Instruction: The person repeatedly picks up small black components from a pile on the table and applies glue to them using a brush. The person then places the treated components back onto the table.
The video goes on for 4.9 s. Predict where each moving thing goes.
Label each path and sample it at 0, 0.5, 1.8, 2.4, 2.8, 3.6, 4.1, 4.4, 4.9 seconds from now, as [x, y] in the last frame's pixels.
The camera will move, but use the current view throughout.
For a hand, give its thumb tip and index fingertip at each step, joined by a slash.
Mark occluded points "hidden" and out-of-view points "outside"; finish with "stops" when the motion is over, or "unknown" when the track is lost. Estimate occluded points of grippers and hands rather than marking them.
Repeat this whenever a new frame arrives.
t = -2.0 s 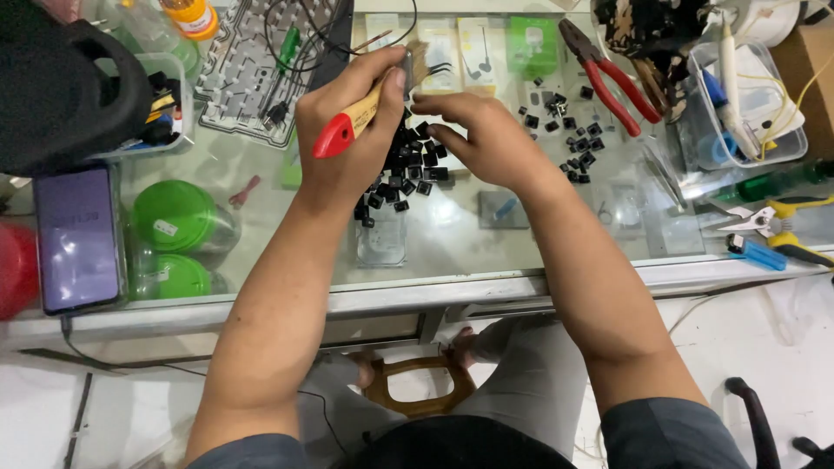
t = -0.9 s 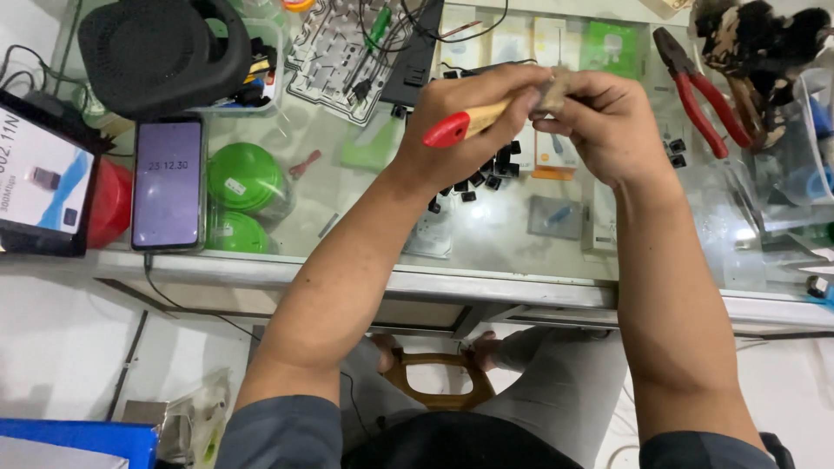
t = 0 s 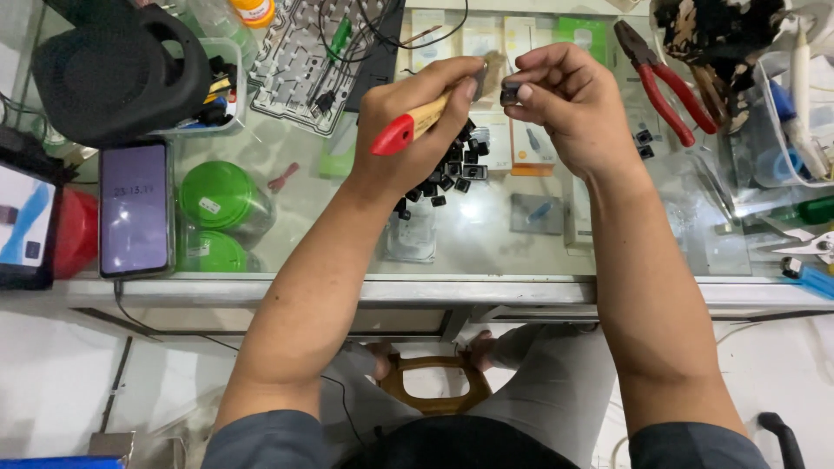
wooden paintbrush with red-tipped handle: [434, 111] [448, 114] [407, 94] [416, 94] [413, 93] [429, 105] [441, 114] [446, 116] [434, 110]
small black keycap: hidden hidden hidden hidden [639, 161] [512, 79] [506, 93] [502, 97] [496, 103]
left hand: [469, 87]/[481, 67] [483, 96]/[496, 77] [440, 66]/[444, 48] [442, 71]/[451, 53] [440, 70]/[451, 53] [458, 88]/[470, 74] [482, 100]/[492, 82] [482, 104]/[496, 91] [472, 94]/[483, 77]
right hand: [518, 90]/[523, 66] [519, 86]/[511, 71] [679, 115]/[671, 100] [638, 179]/[644, 173] [637, 172]/[638, 155] [510, 90]/[508, 65] [504, 95]/[499, 74] [503, 102]/[505, 49] [499, 101]/[499, 61]

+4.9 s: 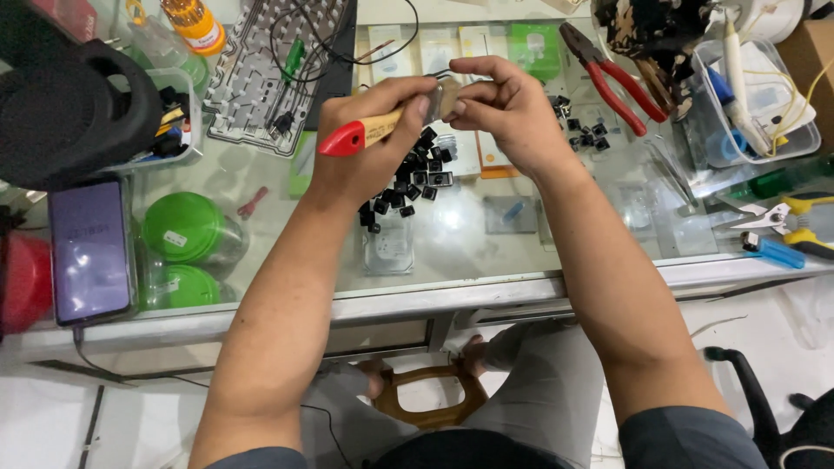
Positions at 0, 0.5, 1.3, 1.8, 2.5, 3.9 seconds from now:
wooden paintbrush with red-tipped handle: [388, 121] [394, 124] [386, 121] [388, 122] [389, 121] [366, 108]
left hand: [423, 102]/[432, 85] [425, 105]/[437, 98] [420, 100]/[432, 86] [421, 108]/[435, 103] [419, 106]/[434, 106] [392, 78]/[400, 64]
right hand: [455, 107]/[450, 69] [460, 106]/[460, 86] [459, 109]/[458, 91] [467, 106]/[472, 86] [465, 109]/[468, 94] [529, 123]/[533, 111]

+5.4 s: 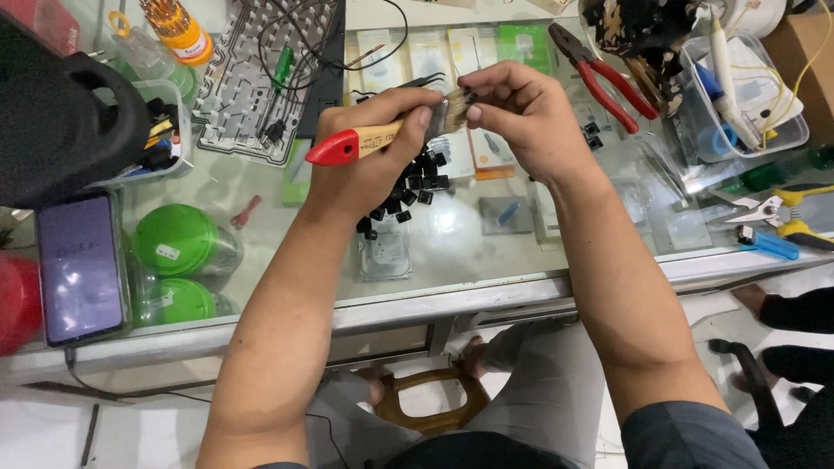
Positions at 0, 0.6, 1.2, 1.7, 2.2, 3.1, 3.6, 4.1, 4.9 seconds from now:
wooden paintbrush with red-tipped handle: [388, 133] [388, 133] [389, 134] [390, 133] [390, 131] [367, 119] [364, 118] [361, 115] [370, 122]
left hand: [423, 112]/[438, 101] [427, 115]/[436, 92] [423, 115]/[435, 98] [421, 113]/[436, 100] [420, 109]/[433, 97] [393, 88]/[402, 79] [390, 87]/[399, 79] [389, 86]/[398, 79] [401, 97]/[412, 94]
right hand: [466, 112]/[462, 87] [465, 114]/[456, 101] [470, 114]/[461, 89] [466, 116]/[457, 91] [472, 115]/[463, 91] [529, 74]/[522, 55] [566, 99]/[557, 91] [556, 93]/[534, 86] [504, 130]/[502, 118]

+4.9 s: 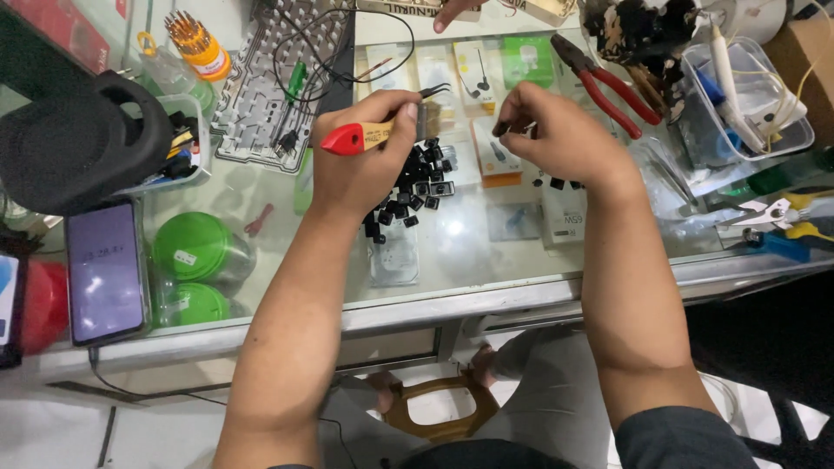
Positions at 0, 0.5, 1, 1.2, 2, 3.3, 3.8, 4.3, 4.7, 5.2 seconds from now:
wooden paintbrush with red-tipped handle: [378, 132] [407, 149] [399, 152] [410, 158] [421, 164] [412, 153] [413, 147] [366, 121] [372, 123] [377, 125]
small black keycap: [500, 129] [468, 127] [469, 128] [469, 129] [479, 126] [468, 132] [472, 130] [474, 129] hidden hidden
left hand: [408, 108]/[418, 104] [436, 132]/[451, 124] [441, 142]/[455, 133] [449, 147]/[462, 137] [457, 157]/[469, 144] [443, 145]/[454, 137] [444, 137]/[453, 125] [394, 93]/[401, 78] [399, 97]/[406, 84] [404, 101]/[410, 90]
right hand: [508, 138]/[505, 127] [470, 133]/[467, 112] [468, 140]/[464, 119] [470, 138]/[464, 120] [480, 133]/[463, 114] [473, 141]/[458, 124] [472, 143]/[460, 130] [476, 141]/[463, 126] [443, 159]/[420, 130] [562, 144]/[554, 136]

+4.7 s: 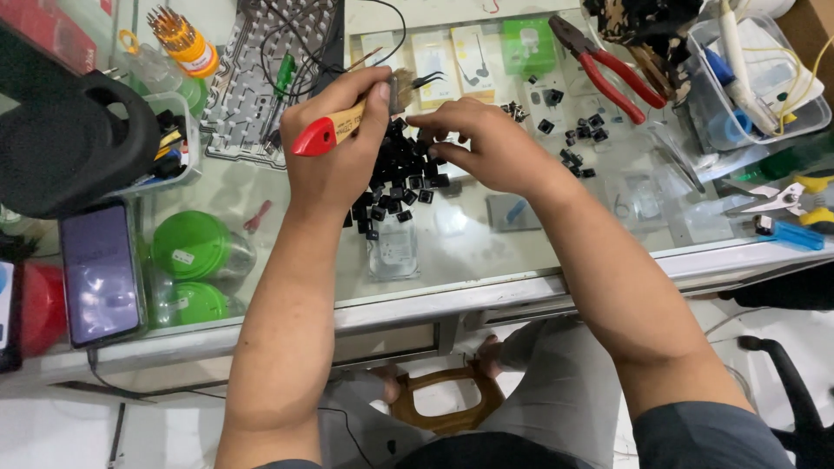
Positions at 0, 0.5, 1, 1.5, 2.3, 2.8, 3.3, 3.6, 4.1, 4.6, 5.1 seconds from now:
wooden paintbrush with red-tipped handle: [353, 116] [359, 118] [400, 142] [386, 140] [376, 132] [383, 142] [376, 136] [374, 139] [366, 137] stops
small black keycap: [545, 126] [543, 124] [478, 118] [469, 110] [468, 103] [461, 97] [466, 102] [463, 106] [466, 109] stops
left hand: [379, 88]/[386, 74] [385, 92]/[392, 80] [437, 134]/[445, 105] [423, 126]/[433, 108] [412, 112]/[421, 90] [429, 128]/[440, 101] [411, 115]/[420, 93] [410, 118]/[422, 100] [408, 117]/[420, 92] [412, 121]/[429, 103] [402, 108]/[417, 89]
right hand: [432, 150]/[407, 121] [558, 130]/[551, 122] [490, 125]/[482, 113] [474, 114]/[462, 97] [473, 100]/[470, 38] [470, 100]/[474, 25] [474, 100]/[479, 23] [470, 104]/[478, 23] [471, 107]/[477, 24] [473, 106]/[482, 20] [471, 115]/[480, 25]

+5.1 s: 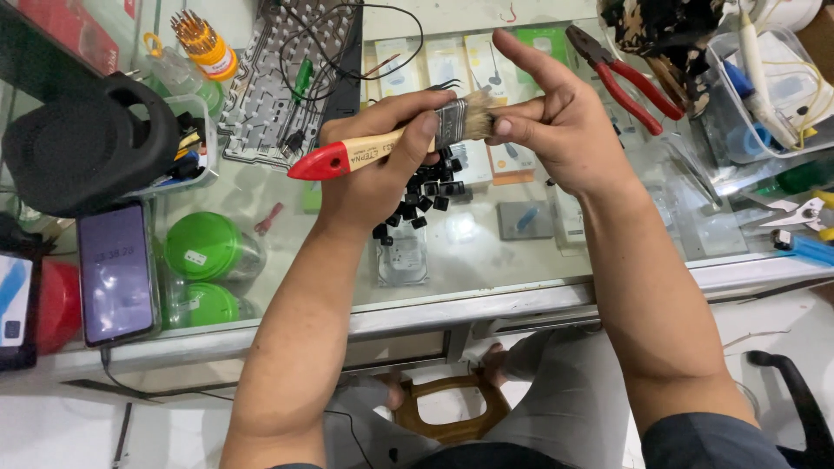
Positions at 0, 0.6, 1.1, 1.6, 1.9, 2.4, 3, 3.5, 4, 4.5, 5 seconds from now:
wooden paintbrush with red-tipped handle: [390, 143] [393, 149] [350, 119] [365, 123] [374, 127] [409, 140] [397, 138] [387, 138] [391, 142] [398, 143] [384, 130]
small black keycap: [491, 124] [488, 123] [443, 161] hidden hidden hidden hidden hidden hidden hidden hidden
small black keycap: hidden hidden [571, 108] [571, 108] [560, 111] [485, 116] [481, 114] [484, 117] [486, 121] [483, 123] [474, 123]
left hand: [431, 118]/[445, 99] [434, 123]/[442, 97] [372, 85]/[375, 56] [397, 93]/[396, 68] [406, 101]/[411, 82] [446, 122]/[454, 102] [434, 118]/[442, 101] [422, 112]/[434, 85] [433, 120]/[446, 100] [441, 125]/[451, 102] [420, 109]/[434, 92]
right hand: [494, 125]/[506, 37] [494, 126]/[504, 40] [441, 170]/[439, 158] [590, 102]/[587, 88] [564, 104]/[569, 100] [484, 124]/[477, 88] [480, 118]/[489, 100] [485, 119]/[489, 103] [484, 124]/[490, 111] [483, 121]/[489, 112] [474, 127]/[481, 115]

